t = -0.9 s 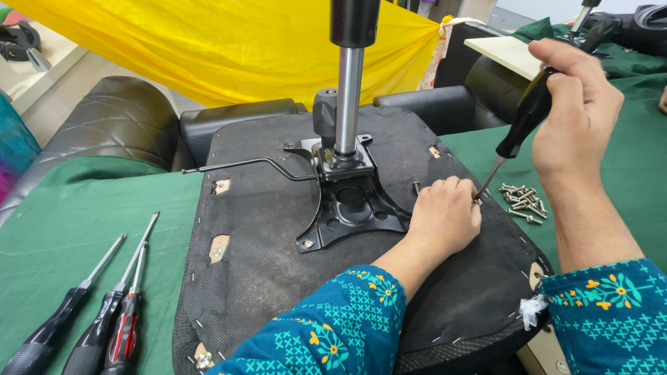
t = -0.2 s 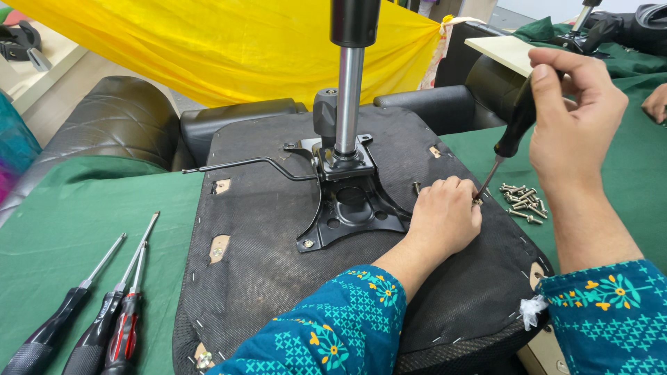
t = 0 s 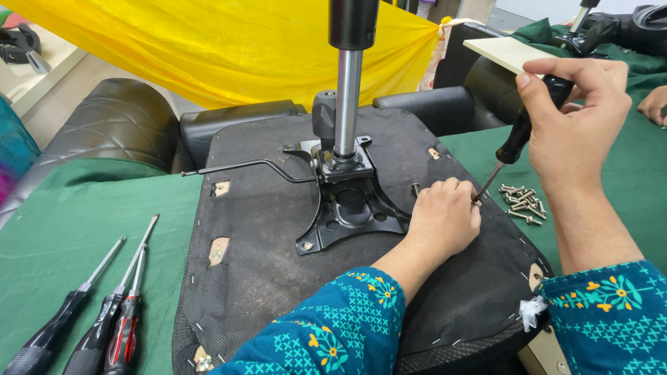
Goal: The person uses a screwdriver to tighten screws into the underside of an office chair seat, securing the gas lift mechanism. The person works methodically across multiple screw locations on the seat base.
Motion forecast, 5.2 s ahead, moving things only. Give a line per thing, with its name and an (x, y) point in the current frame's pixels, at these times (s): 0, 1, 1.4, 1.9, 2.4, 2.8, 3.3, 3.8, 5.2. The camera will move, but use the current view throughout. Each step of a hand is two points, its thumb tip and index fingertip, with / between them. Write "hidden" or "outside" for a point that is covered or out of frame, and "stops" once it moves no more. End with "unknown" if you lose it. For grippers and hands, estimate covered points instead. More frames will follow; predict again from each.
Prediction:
black-handled screwdriver: (519, 135) (517, 134) (518, 134) (514, 134) stops
right hand: (525, 74)/(531, 69) (537, 73)/(537, 64) (558, 74)/(535, 56) (540, 68)/(525, 63) (506, 71)/(512, 60) (522, 73)/(518, 57) (536, 73)/(518, 60) (538, 78)/(512, 68) (511, 74)/(511, 62)

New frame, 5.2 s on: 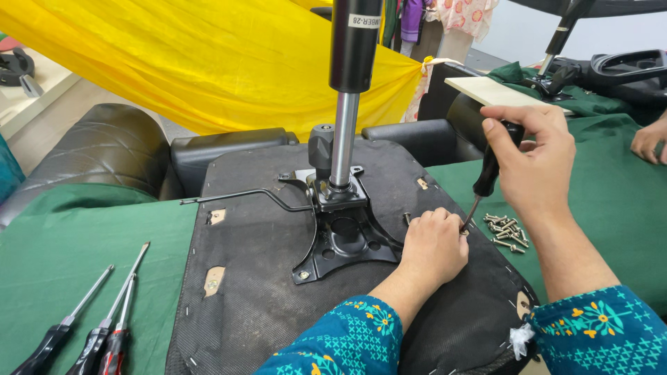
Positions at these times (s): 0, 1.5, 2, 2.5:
right hand: (489, 120)/(488, 109) (492, 125)/(497, 113) (517, 125)/(503, 110) (492, 127)/(494, 115)

